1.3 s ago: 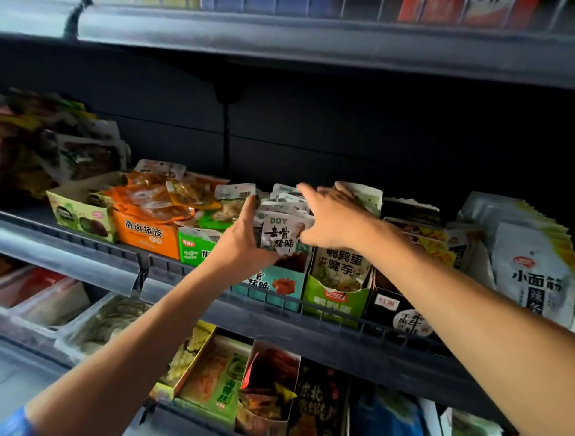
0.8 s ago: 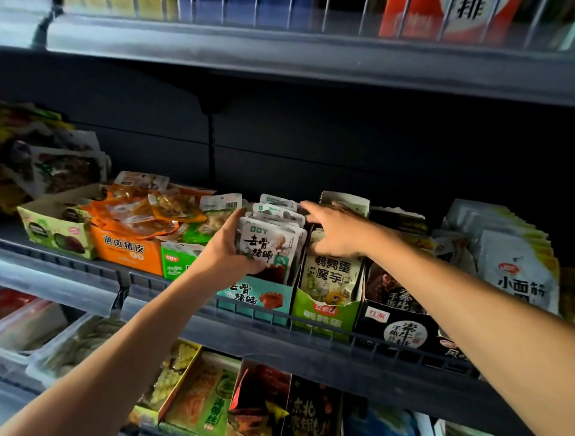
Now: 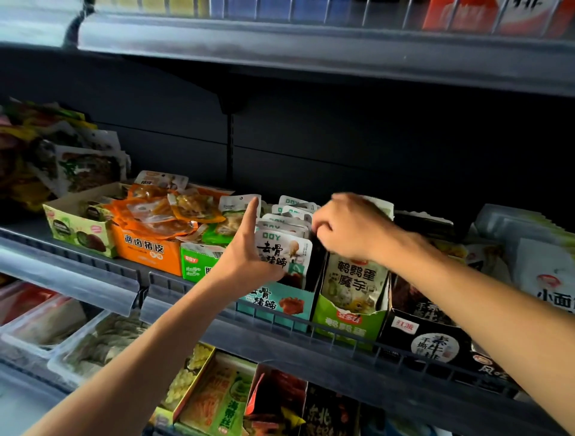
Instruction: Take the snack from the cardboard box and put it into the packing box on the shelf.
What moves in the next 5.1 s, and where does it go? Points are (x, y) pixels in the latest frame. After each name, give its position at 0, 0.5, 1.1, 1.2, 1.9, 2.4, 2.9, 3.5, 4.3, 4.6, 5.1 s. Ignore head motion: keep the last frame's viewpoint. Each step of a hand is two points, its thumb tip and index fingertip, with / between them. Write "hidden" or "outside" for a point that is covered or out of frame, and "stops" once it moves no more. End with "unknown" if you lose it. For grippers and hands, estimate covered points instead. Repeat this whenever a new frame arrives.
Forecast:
white and black seaweed snack packet: hidden hidden hidden hidden hidden hidden hidden (487, 268) (478, 288) (477, 287) (472, 279)
left hand: (278, 275)/(259, 197) (280, 274)/(258, 203) (280, 276)/(261, 204) (281, 275)/(263, 204) (280, 276)/(263, 210) (282, 276)/(266, 209) (280, 274)/(262, 202) (273, 263)/(266, 201) (458, 321)/(441, 284) (451, 325)/(419, 288) (570, 402)/outside
right hand: (322, 226)/(321, 243) (312, 215)/(310, 208) (312, 203)/(306, 201) (308, 203)/(302, 204) (323, 205)/(317, 185) (329, 208)/(325, 206) (326, 203)/(311, 194) (361, 255)/(354, 224) (479, 260)/(471, 234) (478, 251)/(468, 220) outside

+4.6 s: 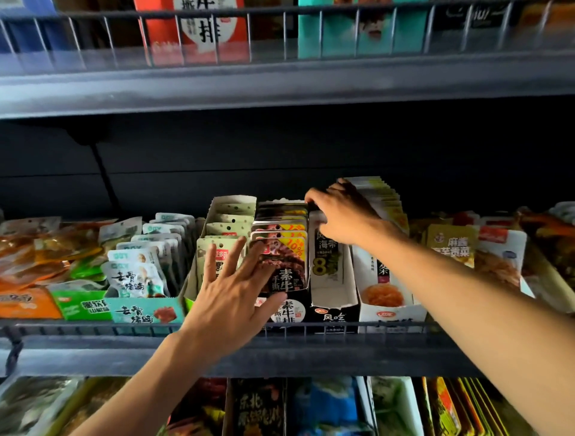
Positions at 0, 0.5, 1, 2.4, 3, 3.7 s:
bunch of orange and gold snack packets: (555, 239) (555, 239) (555, 239) (555, 239) outside outside
left hand: (282, 292)/(272, 267) (371, 324)/(382, 293) (420, 315)/(419, 290) outside outside outside
right hand: (320, 222)/(309, 198) (393, 304)/(389, 289) (447, 286)/(451, 254) outside outside outside

